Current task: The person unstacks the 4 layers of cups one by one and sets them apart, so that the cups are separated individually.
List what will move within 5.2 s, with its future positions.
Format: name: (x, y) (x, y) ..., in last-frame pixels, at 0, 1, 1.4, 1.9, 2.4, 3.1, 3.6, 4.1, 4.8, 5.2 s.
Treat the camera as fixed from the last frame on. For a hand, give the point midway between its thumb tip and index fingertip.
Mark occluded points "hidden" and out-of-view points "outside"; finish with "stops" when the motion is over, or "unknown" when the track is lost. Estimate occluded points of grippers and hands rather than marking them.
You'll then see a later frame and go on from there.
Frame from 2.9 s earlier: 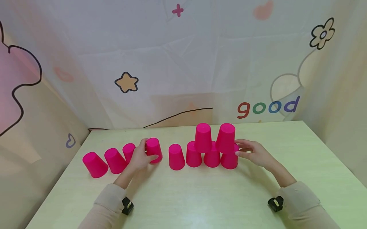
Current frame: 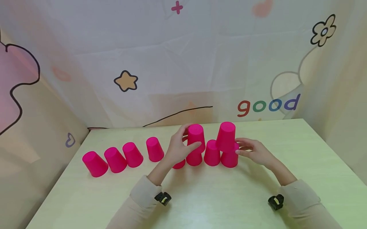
pink plastic cup: (196, 138) (159, 146) (141, 154) (122, 163) (111, 171) (108, 177) stops
left hand: (199, 132) (164, 139) (146, 147) (127, 153) (117, 160) (111, 161) (117, 150) (141, 141) (173, 136) (185, 133)

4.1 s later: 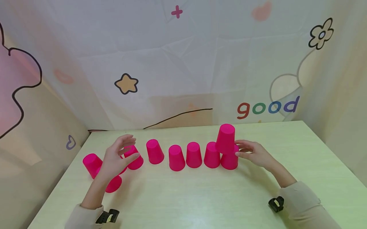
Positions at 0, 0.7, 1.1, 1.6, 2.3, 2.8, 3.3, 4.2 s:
pink plastic cup: (225, 139) (225, 139) (225, 139) (225, 139) (226, 138) (225, 139) (215, 139) (186, 151)
left hand: (141, 143) (173, 138) (185, 135) (204, 132) (225, 133) (225, 134) (216, 135) (188, 145)

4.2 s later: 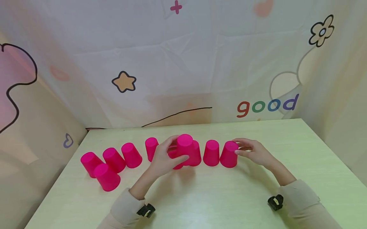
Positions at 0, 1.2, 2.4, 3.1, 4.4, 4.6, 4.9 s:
pink plastic cup: (185, 149) (139, 158) (129, 169) stops
left hand: (187, 144) (142, 153) (133, 161) (134, 152) (177, 146) stops

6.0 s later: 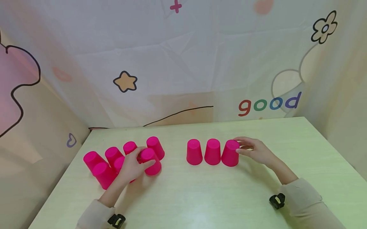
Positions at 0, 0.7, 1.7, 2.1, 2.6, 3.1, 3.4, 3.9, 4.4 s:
pink plastic cup: (151, 162) (147, 165) (143, 164) stops
pink plastic cup: (194, 152) (194, 152) (194, 152) (194, 152) (194, 152) (193, 152) (191, 155) (184, 160) (176, 163)
left hand: (156, 152) (150, 153) (180, 143) (192, 143) (195, 145) (195, 145) (193, 148) (187, 152) (179, 155)

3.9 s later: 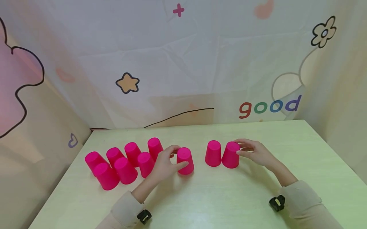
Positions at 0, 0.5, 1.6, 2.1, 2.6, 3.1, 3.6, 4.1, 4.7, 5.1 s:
pink plastic cup: (185, 161) (177, 164) (157, 170) (148, 174) (138, 178) (132, 181) (132, 182) (135, 180) stops
left hand: (188, 153) (180, 156) (160, 160) (150, 163) (141, 166) (136, 170) (135, 168) (135, 163) (155, 156) (168, 154)

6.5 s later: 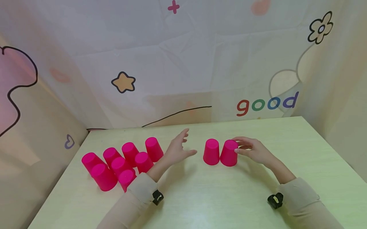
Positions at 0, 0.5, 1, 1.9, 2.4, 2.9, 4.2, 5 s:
pink plastic cup: (212, 152) (212, 152) (212, 152) (212, 151) (211, 152) (204, 156) (173, 168) (157, 176)
left hand: (194, 138) (201, 136) (207, 137) (213, 143) (213, 144) (206, 148) (175, 159) (159, 166)

